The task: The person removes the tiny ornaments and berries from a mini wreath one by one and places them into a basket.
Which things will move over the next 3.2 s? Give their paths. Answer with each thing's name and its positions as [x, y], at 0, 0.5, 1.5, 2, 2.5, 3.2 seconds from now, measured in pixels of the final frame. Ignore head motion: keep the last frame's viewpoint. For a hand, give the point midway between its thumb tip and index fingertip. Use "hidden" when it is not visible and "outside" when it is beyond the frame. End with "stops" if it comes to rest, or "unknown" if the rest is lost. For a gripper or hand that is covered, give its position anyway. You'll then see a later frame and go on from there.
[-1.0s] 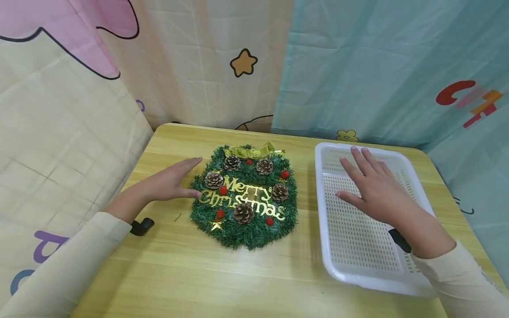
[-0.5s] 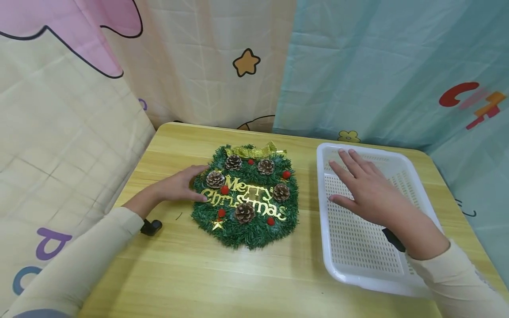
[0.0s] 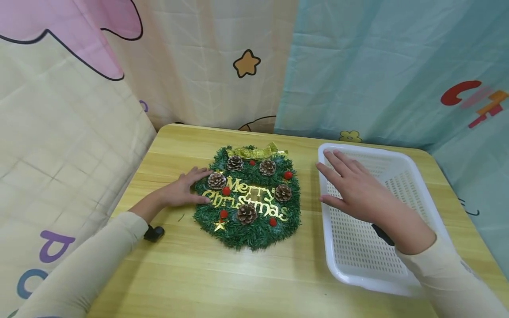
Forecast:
right hand: [319, 183] [310, 179] [297, 172] [286, 168] [275, 156] [262, 155]

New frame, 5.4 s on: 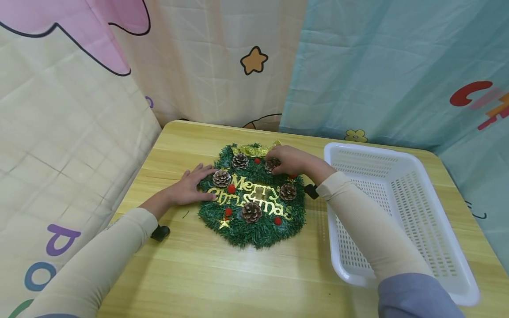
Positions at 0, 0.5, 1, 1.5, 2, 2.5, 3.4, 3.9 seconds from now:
small brown pine cone with white tips: [272, 165] [272, 166] [272, 164] [272, 160] [275, 155] [284, 152] [315, 149] [339, 156]
right hand: [266, 167] [268, 167] [267, 164] [268, 161] [270, 157] [279, 154] [312, 151] [336, 158]

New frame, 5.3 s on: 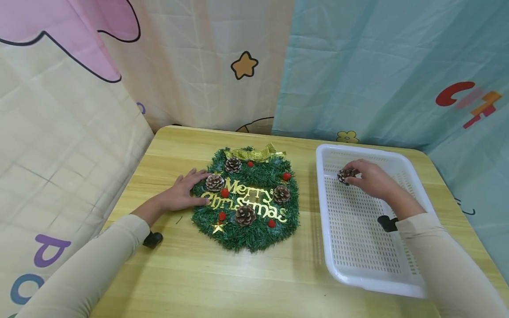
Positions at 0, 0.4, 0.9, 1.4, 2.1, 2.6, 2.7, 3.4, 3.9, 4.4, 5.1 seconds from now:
right hand: [344, 176] [342, 178] [339, 180] [338, 180] [339, 179] [337, 176] [337, 175] [328, 180] [326, 184] [322, 185] [308, 183]

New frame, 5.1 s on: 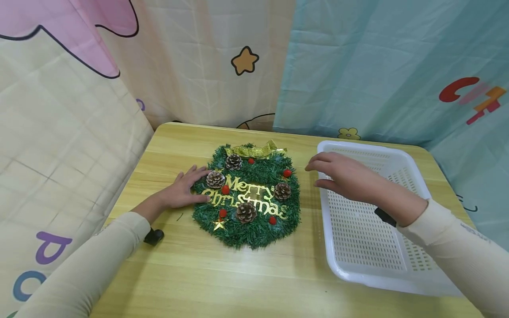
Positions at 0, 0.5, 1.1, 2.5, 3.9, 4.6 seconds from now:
small brown pine cone with white tips: [282, 192] [282, 192] [282, 192] [282, 190] [282, 189] [286, 180]
right hand: [310, 180] [296, 184] [287, 185] [275, 187] [279, 192] [284, 182]

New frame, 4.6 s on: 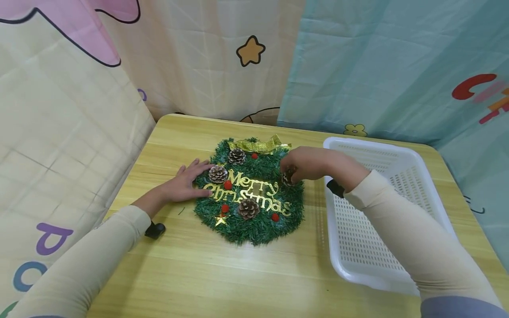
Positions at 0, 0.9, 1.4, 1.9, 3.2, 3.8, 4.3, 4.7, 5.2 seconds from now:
small brown pine cone with white tips: [290, 178] [319, 162] [345, 167] [367, 175] stops
right hand: [288, 180] [317, 162] [343, 168] [366, 174] [365, 174] [367, 172] [366, 168] [354, 165] [314, 172]

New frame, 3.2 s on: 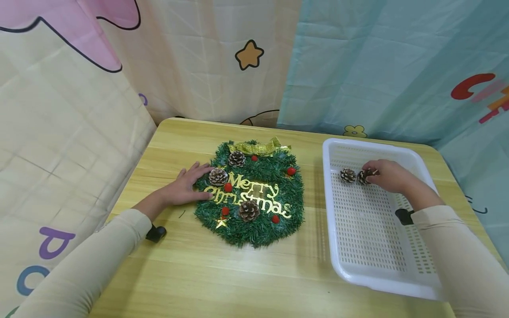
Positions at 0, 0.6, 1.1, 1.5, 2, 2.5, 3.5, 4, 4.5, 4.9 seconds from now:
right hand: [365, 175] [366, 173] [365, 169] [353, 166] [313, 173] [275, 187] [244, 206] [241, 212] stops

